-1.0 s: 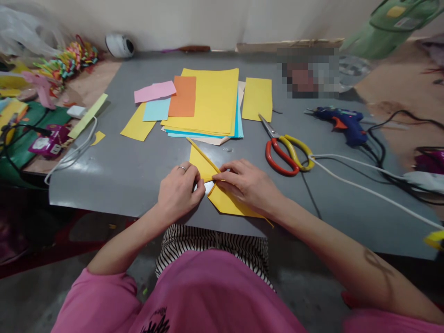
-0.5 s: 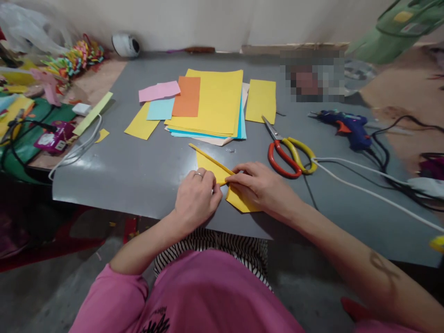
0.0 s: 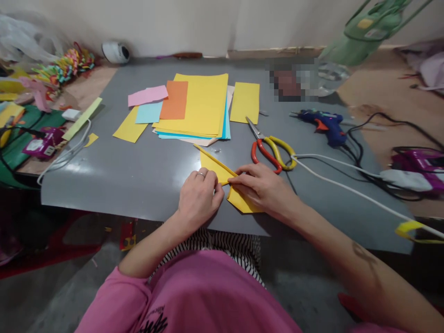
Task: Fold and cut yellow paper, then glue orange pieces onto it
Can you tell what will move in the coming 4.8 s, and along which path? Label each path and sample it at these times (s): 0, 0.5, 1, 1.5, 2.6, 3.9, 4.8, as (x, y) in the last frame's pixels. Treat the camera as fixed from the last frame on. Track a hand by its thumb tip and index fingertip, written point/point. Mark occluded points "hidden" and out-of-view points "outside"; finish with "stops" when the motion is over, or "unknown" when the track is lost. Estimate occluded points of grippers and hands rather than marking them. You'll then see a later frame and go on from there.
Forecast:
folded yellow paper: (229, 180) (229, 180) (228, 181) (228, 183) (226, 186) (268, 178) (267, 173)
left hand: (215, 181)/(214, 186) (213, 181)/(213, 183) (214, 181)/(213, 185) (213, 185)/(213, 188) (212, 190)/(216, 193) (255, 183)/(250, 185) (257, 180)/(251, 183)
right hand: (236, 182)/(228, 182) (235, 183)/(227, 180) (234, 184)/(227, 182) (237, 186)/(228, 185) (237, 190)/(227, 187) (278, 184)/(267, 180) (277, 181)/(266, 176)

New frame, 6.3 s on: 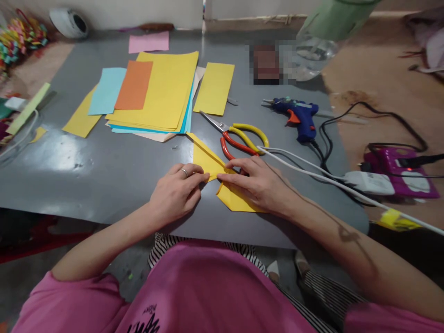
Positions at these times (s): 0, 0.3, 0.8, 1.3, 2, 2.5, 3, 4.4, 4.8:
folded yellow paper: (219, 171) (219, 171) (218, 172) (220, 169) (214, 175) (215, 175) (214, 176) (221, 181) (223, 181)
left hand: (198, 183)/(208, 177) (210, 177)/(204, 175) (209, 176)/(202, 182) (207, 175)/(201, 177) (202, 181)/(197, 183) (202, 193)/(205, 180) (199, 198)/(207, 186) (219, 211)/(218, 185) (224, 218)/(220, 182)
right hand: (231, 180)/(218, 177) (229, 181)/(218, 176) (227, 183)/(217, 178) (230, 182)/(220, 176) (221, 180)/(217, 179) (220, 180)/(216, 179) (220, 181)/(216, 178) (227, 206)/(224, 202) (229, 207)/(223, 200)

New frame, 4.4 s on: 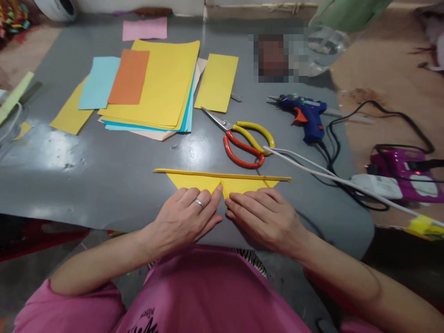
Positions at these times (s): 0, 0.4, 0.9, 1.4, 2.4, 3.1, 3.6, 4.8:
folded yellow paper: (223, 183) (225, 183) (224, 184) (224, 184) (214, 193) (196, 175) (206, 132) (224, 136)
left hand: (221, 215)/(221, 188) (227, 222)/(223, 184) (224, 226)/(224, 189) (223, 223)/(224, 188) (205, 242)/(211, 213) (187, 190)/(192, 152) (195, 131)/(200, 132) (212, 137)/(211, 142)
right hand: (230, 209)/(227, 205) (232, 211)/(225, 203) (232, 212)/(226, 204) (231, 213)/(226, 206) (225, 238)/(221, 217) (219, 165)/(222, 172) (229, 132)/(224, 147) (261, 115)/(254, 119)

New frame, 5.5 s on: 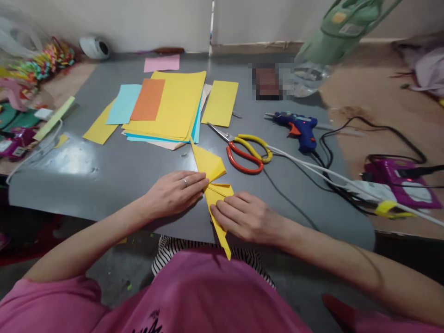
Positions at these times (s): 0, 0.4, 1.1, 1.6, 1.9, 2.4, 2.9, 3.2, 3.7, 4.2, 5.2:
left hand: (200, 192)/(209, 182) (207, 205)/(213, 186) (212, 226)/(213, 181) (211, 225)/(214, 181) (212, 222)/(214, 181) (216, 235)/(217, 185) (209, 226)/(213, 192) (207, 231)/(215, 209) (209, 214)/(213, 209) (209, 217)/(214, 215) (208, 210)/(219, 197)
right hand: (218, 213)/(215, 213) (234, 193)/(227, 177) (225, 192)/(224, 172) (228, 206)/(223, 188) (229, 204)/(228, 187) (226, 208)/(227, 187) (230, 220)/(223, 202) (225, 232)/(214, 225) (225, 216)/(215, 213) (243, 210)/(235, 207) (235, 201)/(236, 205)

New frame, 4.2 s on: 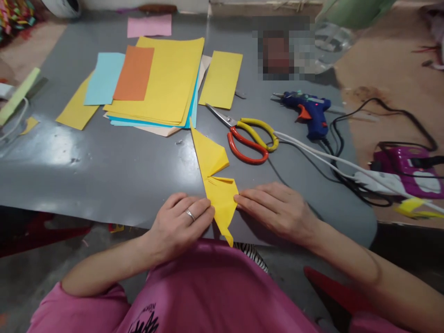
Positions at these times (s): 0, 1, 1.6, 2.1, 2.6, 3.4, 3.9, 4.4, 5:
folded yellow paper: (216, 180) (218, 173) (211, 176) (210, 177) (208, 175) (205, 153) (205, 152) (202, 154) (203, 193)
left hand: (208, 212)/(214, 209) (206, 203)/(219, 190) (216, 228)/(216, 200) (205, 201)/(215, 196) (212, 197)/(214, 196) (208, 173)/(209, 172) (207, 176)/(208, 176) (213, 184)/(211, 178) (217, 224)/(226, 219)
right hand: (245, 203)/(236, 201) (237, 194)/(238, 198) (234, 209)/(229, 198) (229, 207)/(226, 197) (229, 202)/(223, 196) (223, 179)/(220, 175) (226, 179)/(218, 175) (222, 183)/(219, 177) (234, 221)/(226, 215)

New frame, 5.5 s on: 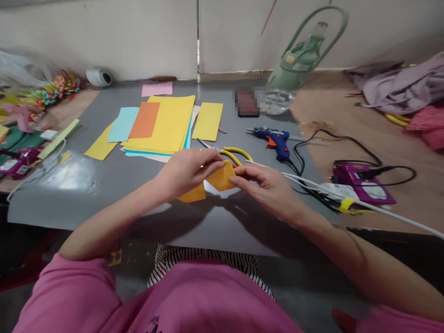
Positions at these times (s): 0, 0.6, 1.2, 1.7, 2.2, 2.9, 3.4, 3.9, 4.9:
folded yellow paper: (212, 179) (205, 171) (198, 174) (198, 159) (205, 172) (216, 164) stops
red and yellow scissors: (228, 154) (228, 154) (228, 154) (228, 154) (226, 158) (252, 142) stops
left hand: (220, 164)/(218, 167) (226, 153)/(219, 160) (216, 152)/(214, 157) (188, 183)/(203, 172) (204, 196)/(199, 197) (209, 184)/(207, 186) (213, 188)/(210, 190) (214, 179)/(207, 184) (212, 178)/(206, 181)
right hand: (230, 180)/(225, 181) (228, 164)/(230, 175) (220, 159)/(220, 161) (214, 184)/(209, 173) (223, 178)/(219, 170) (245, 168)/(242, 162) (225, 190)/(225, 190) (226, 186)/(228, 190) (231, 188)/(223, 188)

